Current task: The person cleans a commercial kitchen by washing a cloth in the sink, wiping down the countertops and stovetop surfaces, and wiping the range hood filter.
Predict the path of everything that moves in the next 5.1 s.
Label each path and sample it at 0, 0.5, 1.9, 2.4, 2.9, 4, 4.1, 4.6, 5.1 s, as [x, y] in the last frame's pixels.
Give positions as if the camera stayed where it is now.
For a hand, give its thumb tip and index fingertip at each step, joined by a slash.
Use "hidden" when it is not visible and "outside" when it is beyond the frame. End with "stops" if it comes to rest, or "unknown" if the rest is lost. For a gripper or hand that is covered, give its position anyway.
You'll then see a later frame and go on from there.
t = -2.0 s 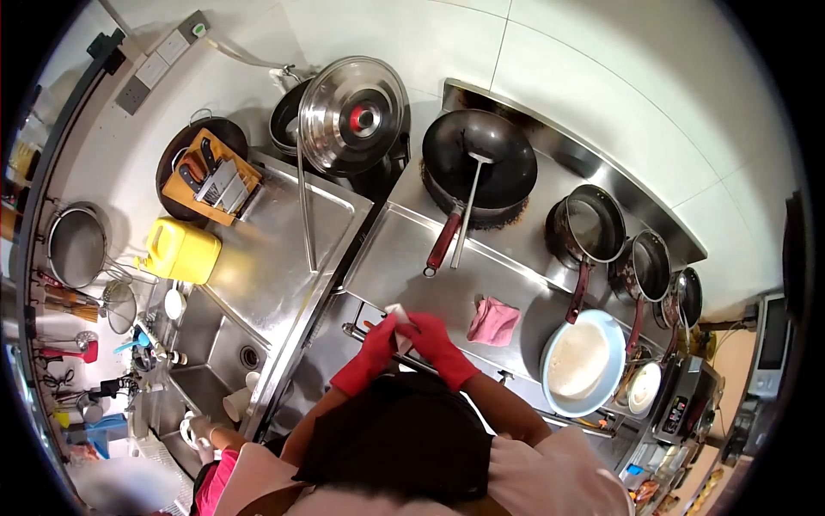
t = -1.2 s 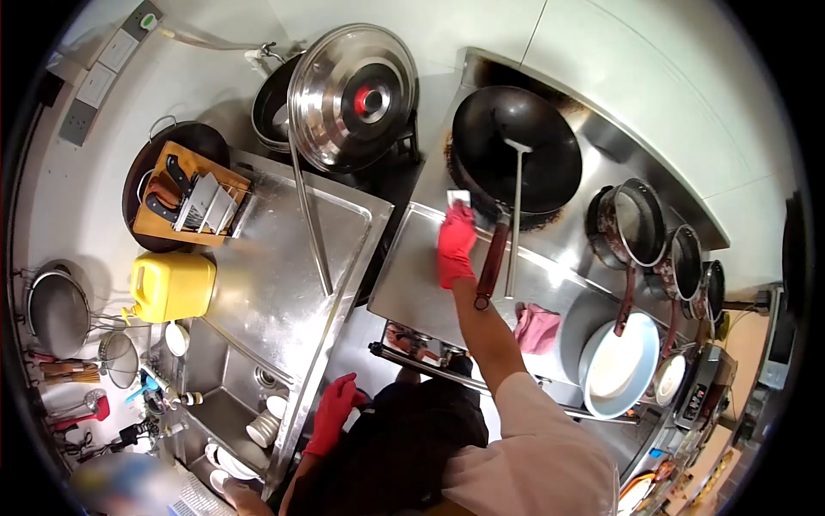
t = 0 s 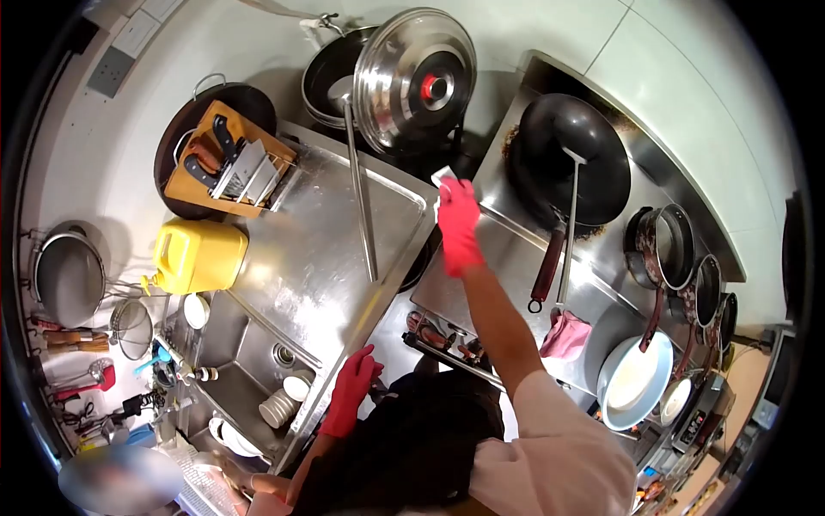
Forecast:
crumpled white paper towel: [442, 178] [411, 195] [429, 186] [375, 288] [383, 232] [318, 341] [332, 313] [297, 352] [249, 296]
left hand: [368, 360]/[371, 349] [358, 365]/[362, 355] [364, 390]/[365, 377] [377, 393]/[378, 380] [366, 420]/[367, 410] [335, 427]/[336, 416] [332, 427]/[333, 416] [331, 429]/[333, 417] [339, 433]/[340, 423]
right hand: [442, 195]/[442, 189] [409, 206]/[407, 207] [425, 197]/[424, 195] [378, 301]/[377, 296] [388, 232]/[384, 225] [319, 342]/[325, 344] [336, 310]/[340, 311] [302, 348]/[304, 347] [248, 295]/[253, 294]

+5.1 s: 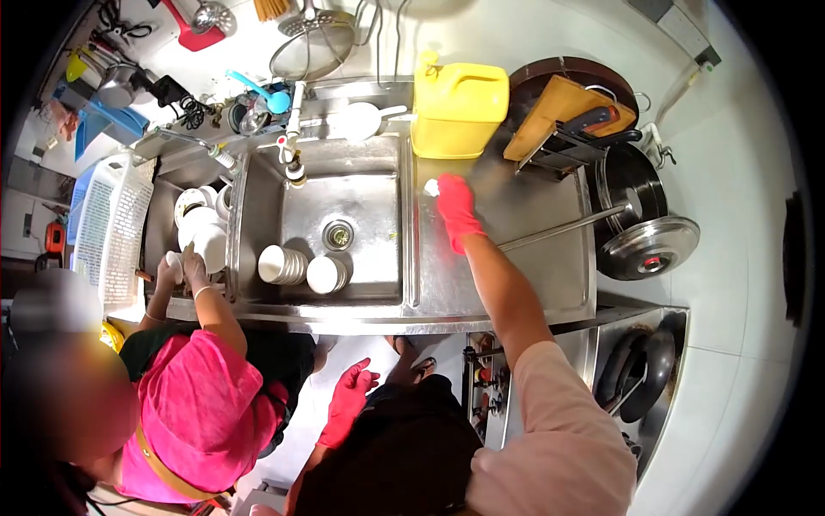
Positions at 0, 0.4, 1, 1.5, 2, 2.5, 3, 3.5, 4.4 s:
crumpled white paper towel: [432, 188] [426, 304] [356, 321] [504, 280] [562, 263] [566, 250] [578, 178] [574, 207] [513, 175]
long-handled steel ladle: [567, 227] [567, 227] [567, 227] [567, 227] [567, 227] [577, 224] [579, 236] [581, 236] [589, 229]
left hand: [367, 373]/[369, 362] [376, 360]/[378, 349] [360, 370]/[362, 360] [373, 349]/[375, 337] [457, 287]/[452, 287] [510, 257]/[519, 231] [515, 276]/[519, 266] [519, 280]/[520, 268] [460, 295]/[460, 272]
right hand: [436, 187]/[436, 191] [430, 307]/[425, 302] [362, 330]/[360, 326] [504, 286]/[503, 285] [566, 265]/[564, 267] [575, 247]/[576, 248] [578, 170]/[578, 167] [575, 203]/[576, 203] [522, 177]/[521, 179]

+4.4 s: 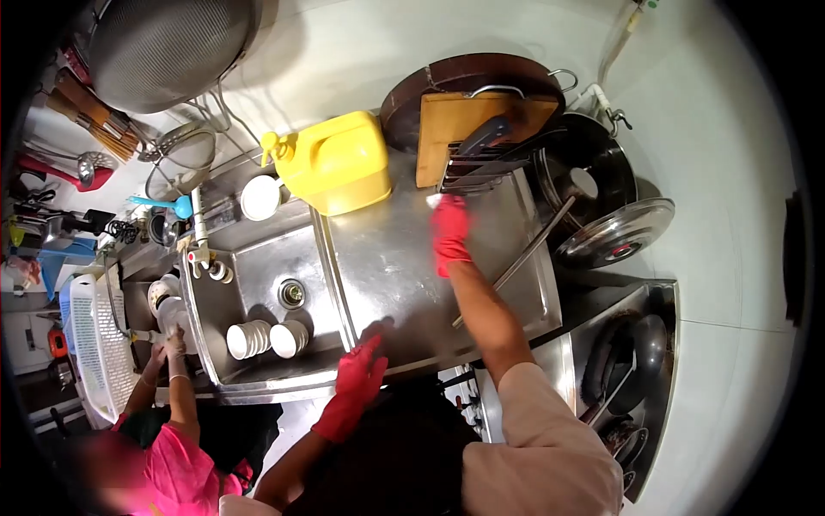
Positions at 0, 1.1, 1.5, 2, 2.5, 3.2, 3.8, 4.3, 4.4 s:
crumpled white paper towel: [434, 201] [402, 249] [376, 252] [373, 256] [404, 278] [402, 194] [440, 248] [329, 280] [353, 273]
left hand: [386, 362]/[382, 339] [365, 373]/[361, 355] [339, 372]/[333, 354] [333, 382]/[327, 366] [333, 389]/[327, 372] [325, 398]/[318, 382] [321, 396]/[314, 381] stops
right hand: [445, 200]/[445, 203] [409, 243]/[405, 247] [382, 248]/[382, 252] [374, 261]/[376, 250] [409, 272]/[410, 279] [400, 193]/[401, 196] [436, 245]/[440, 247] [340, 274]/[342, 277] [355, 261]/[357, 263]

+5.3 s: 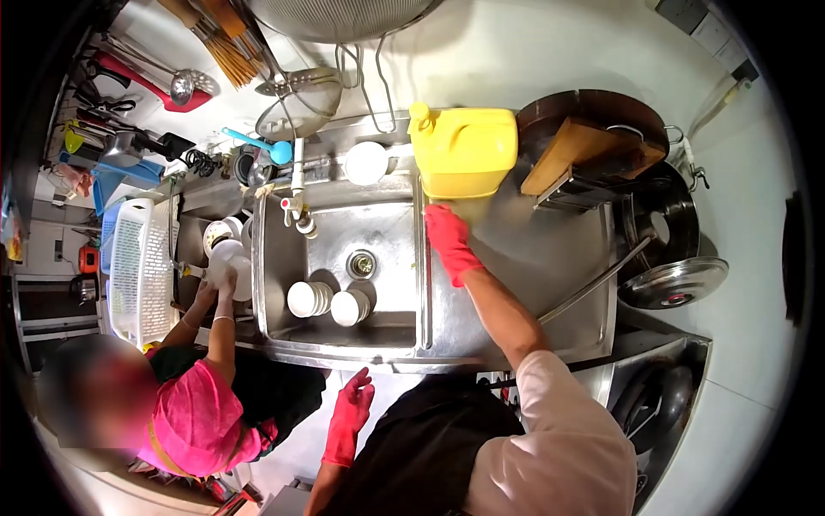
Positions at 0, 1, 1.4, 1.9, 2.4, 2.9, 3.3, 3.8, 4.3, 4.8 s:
crumpled white paper towel: [428, 212] [416, 253] [403, 337] [456, 300] [442, 314] [374, 350] [350, 311] [343, 313] [323, 394] [303, 506]
left hand: [372, 387]/[364, 371] [363, 403]/[357, 386] [359, 409]/[352, 394] [354, 412]/[348, 397] [353, 417]/[349, 402] [361, 456]/[364, 456] [369, 478]/[371, 473] [362, 490]/[360, 485] [371, 500]/[372, 494] [390, 515]/[393, 510]
right hand: [432, 214]/[436, 214] [417, 252]/[417, 250] [406, 336]/[405, 334] [456, 290]/[456, 291] [457, 306]/[450, 305] [384, 347]/[376, 339] [349, 302]/[344, 297] [343, 298]/[330, 296] [306, 385]/[308, 387] [294, 509]/[301, 506]

